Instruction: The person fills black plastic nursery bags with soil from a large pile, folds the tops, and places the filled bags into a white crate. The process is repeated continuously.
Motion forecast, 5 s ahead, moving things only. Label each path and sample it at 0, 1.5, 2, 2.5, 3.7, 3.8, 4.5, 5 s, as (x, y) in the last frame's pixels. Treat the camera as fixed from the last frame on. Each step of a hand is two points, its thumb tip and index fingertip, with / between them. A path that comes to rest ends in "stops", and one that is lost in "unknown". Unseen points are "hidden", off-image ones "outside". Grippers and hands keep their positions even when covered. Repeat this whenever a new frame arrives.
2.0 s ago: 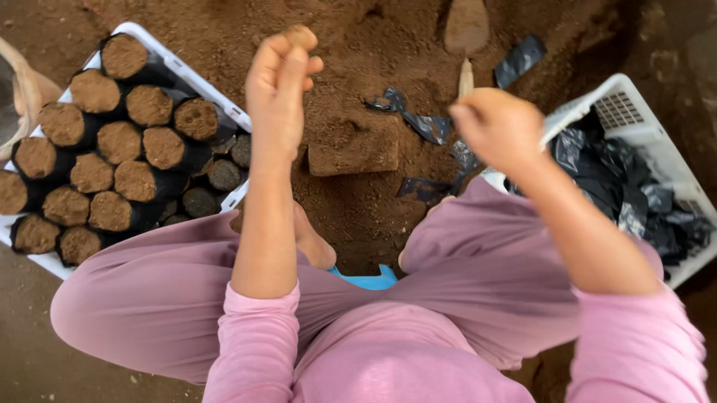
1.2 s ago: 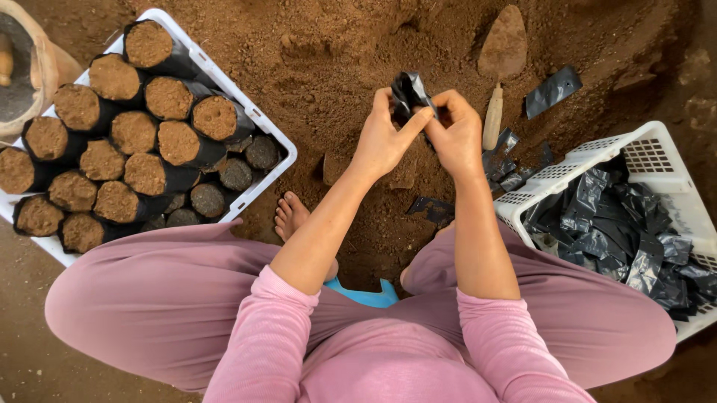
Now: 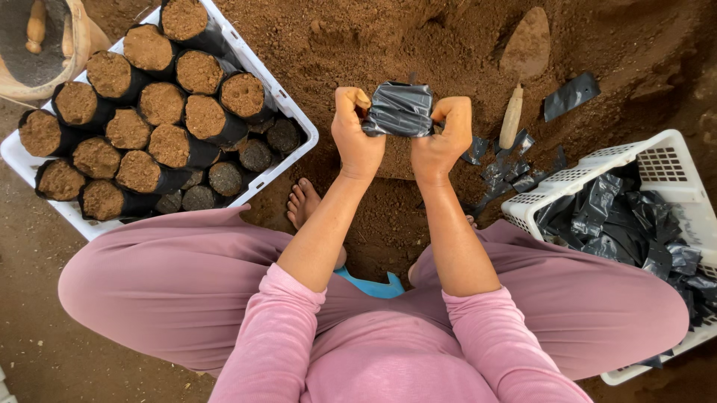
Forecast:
black plastic nursery bag: (400, 110) (363, 74) (402, 87) (413, 85) (383, 129) (374, 133) (401, 140) (426, 150)
left hand: (388, 108)/(365, 99) (346, 76)/(361, 52) (385, 90)/(396, 62) (391, 101)/(405, 62) (370, 142)/(375, 113) (367, 141)/(372, 112) (357, 119)/(392, 109) (391, 135)/(410, 111)
right hand: (418, 103)/(436, 119) (424, 57)/(433, 57) (443, 40)/(429, 49) (438, 68)/(432, 46) (392, 103)/(384, 106) (389, 136)/(385, 134) (397, 150)/(411, 137) (435, 135)/(432, 133)

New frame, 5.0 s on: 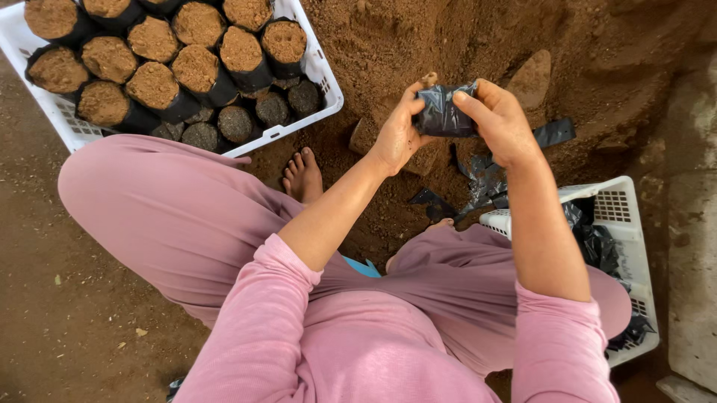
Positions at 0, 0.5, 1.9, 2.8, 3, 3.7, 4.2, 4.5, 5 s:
black plastic nursery bag: (446, 111) (447, 120) (444, 124) (462, 126) (497, 113) (413, 117) (411, 117) (411, 117) (418, 109)
left hand: (413, 94)/(432, 79) (405, 87)/(447, 91) (393, 88)/(434, 90) (405, 113)/(431, 112) (438, 161)/(445, 148) (390, 37)/(391, 46) (412, 27)/(385, 17) (442, 39)/(422, 34) (409, 106)/(419, 105)
right hand: (459, 96)/(453, 96) (454, 114)/(458, 118) (456, 112)/(451, 115) (483, 116)/(495, 128) (519, 107)/(531, 129) (401, 135)/(413, 138) (450, 53)/(444, 56) (469, 61)/(445, 57) (509, 83)/(488, 64)

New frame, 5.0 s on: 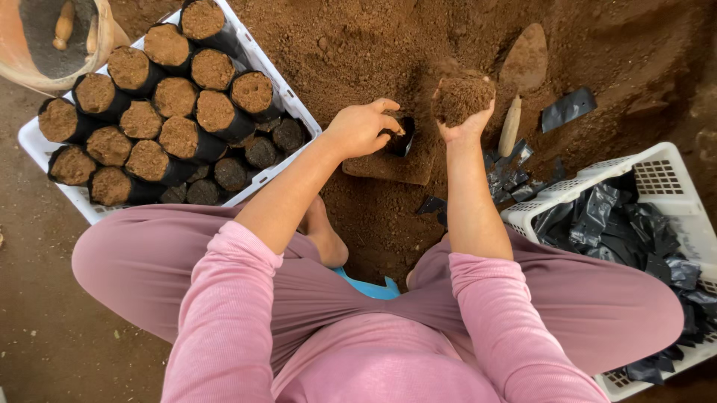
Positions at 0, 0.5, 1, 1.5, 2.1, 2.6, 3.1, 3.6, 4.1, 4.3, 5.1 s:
left hand: (385, 136)/(396, 133) (381, 135)/(380, 132) (373, 129)/(379, 107) (375, 130)/(376, 101) (379, 137)/(377, 110) (380, 140)/(390, 120) (387, 141)/(376, 153) (379, 140)/(367, 153) (403, 124)/(411, 116) (403, 125)/(406, 116) (379, 132)/(368, 143)
right hand: (494, 87)/(469, 72) (449, 78)/(425, 76) (441, 76)/(421, 66) (427, 70)/(416, 85) (420, 160)/(421, 143) (404, 162)/(396, 127) (413, 165)/(408, 139) (411, 158)/(406, 156) (419, 162)/(415, 136) (415, 161)/(414, 151) (413, 124)/(419, 139)

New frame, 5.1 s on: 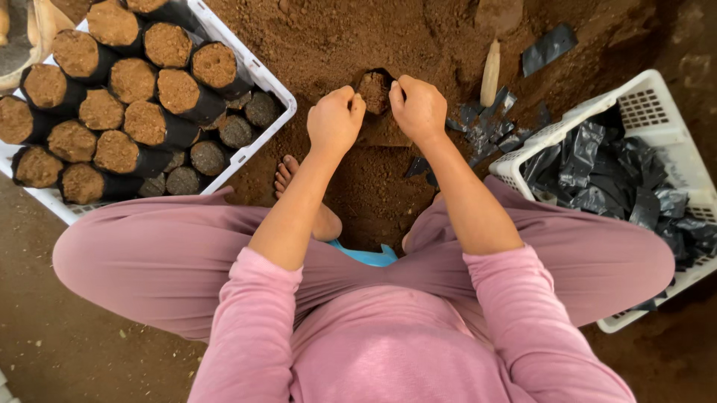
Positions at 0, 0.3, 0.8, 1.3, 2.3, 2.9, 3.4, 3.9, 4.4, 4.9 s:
black plastic nursery bag: (375, 92) (376, 90) (366, 101) (366, 101) (366, 101) (373, 110) (375, 108) (366, 103) stops
left hand: (360, 93)/(349, 107) (360, 87)/(349, 101) (339, 106)/(336, 123) (337, 117)/(329, 111) (315, 105)/(314, 95) (359, 108)/(349, 118) (352, 111)/(349, 117) (342, 112)/(339, 118) (342, 114)/(336, 123) (342, 112)/(337, 124)
right hand: (396, 79)/(405, 96) (396, 78)/(407, 96) (422, 30)/(429, 30) (384, 23)/(386, 20) (375, 42)/(371, 53) (388, 85)/(402, 96) (397, 84)/(406, 96) (386, 92)/(390, 102) (374, 113)/(379, 107) (389, 104)/(388, 99)

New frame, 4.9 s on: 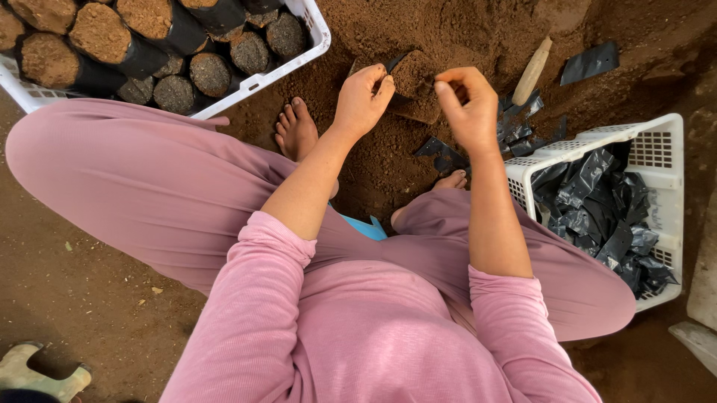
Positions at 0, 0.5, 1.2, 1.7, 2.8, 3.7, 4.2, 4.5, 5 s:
black plastic nursery bag: (411, 76) (410, 77) (409, 76) (409, 84) (409, 89) (350, 53) (253, 30) (255, 24) (263, 36)
left hand: (391, 78)/(380, 89) (391, 77)/(379, 86) (391, 70)/(376, 82) (389, 80)/(380, 84) (376, 70)/(383, 90) (332, 54)/(322, 65) (238, 29)/(240, 48) (232, 13)/(233, 27) (238, 36)/(247, 53)
right hand: (441, 86)/(443, 81) (434, 120)/(433, 115) (443, 92)/(445, 92) (431, 85)/(437, 96) (392, 116)/(395, 85) (389, 47)/(397, 57) (290, 16)/(300, 20) (294, 26)/(305, 32) (290, 23)/(303, 30)

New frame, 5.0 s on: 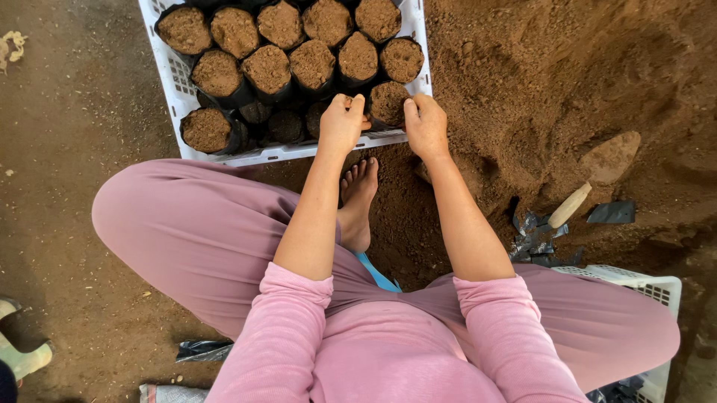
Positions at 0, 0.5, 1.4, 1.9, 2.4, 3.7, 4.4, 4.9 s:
black plastic nursery bag: (388, 104) (426, 110) (421, 104) stops
black plastic nursery bag: hidden (551, 211) (546, 191) (567, 186) (594, 190) (576, 189) (583, 174) (578, 172)
left hand: (361, 96)/(358, 109) (421, 80)/(421, 93) (509, 178)/(500, 152) (527, 178)/(532, 171) (559, 192)/(548, 179) (524, 169)/(515, 166) (529, 161)/(541, 143) (527, 156)/(523, 148)
right hand: (408, 99)/(413, 106) (479, 122)/(462, 126) (552, 186)/(547, 190) (581, 179)/(565, 178) (540, 189)/(544, 190) (554, 183)/(563, 195) (536, 179)/(562, 175) (557, 172)/(573, 185)

